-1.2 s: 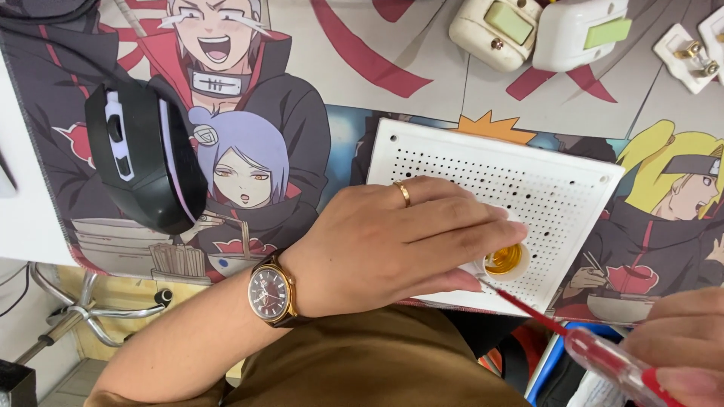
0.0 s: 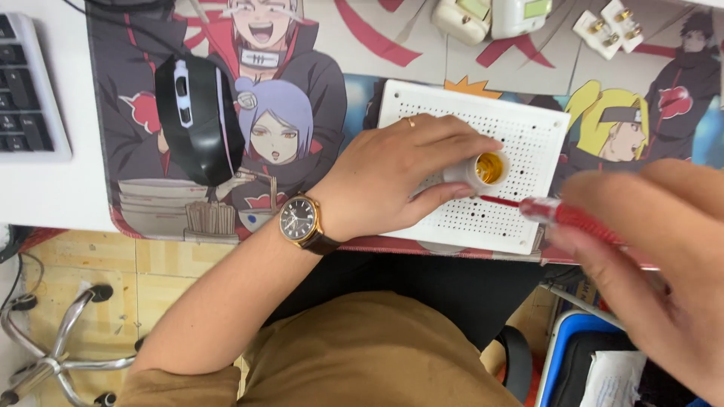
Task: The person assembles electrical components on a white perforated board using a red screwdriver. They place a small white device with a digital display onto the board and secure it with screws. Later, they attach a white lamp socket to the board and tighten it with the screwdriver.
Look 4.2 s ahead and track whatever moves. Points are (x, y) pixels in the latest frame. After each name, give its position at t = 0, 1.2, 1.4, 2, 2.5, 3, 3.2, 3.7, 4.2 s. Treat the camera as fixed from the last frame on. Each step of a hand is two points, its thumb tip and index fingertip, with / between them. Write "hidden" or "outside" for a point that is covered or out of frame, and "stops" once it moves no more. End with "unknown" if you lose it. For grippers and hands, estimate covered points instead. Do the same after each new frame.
red screwdriver: (554, 213) (542, 219) (536, 231) (540, 232) (534, 234) (564, 250) hidden hidden hidden
left hand: (471, 185)/(496, 146) (464, 198)/(488, 164) (466, 203)/(485, 165) (466, 205)/(487, 167) (468, 207)/(492, 171) (481, 212)/(504, 170) (478, 208)/(502, 169) (483, 204)/(500, 173) (472, 197)/(492, 175)
right hand: (562, 221)/(582, 200) (540, 218)/(615, 223) (551, 265)/(548, 217) (558, 284)/(557, 225) (575, 242)/(560, 236) (608, 280)/(570, 255) (604, 259)/(596, 295) (572, 274)/(572, 300) (566, 284)/(559, 277)

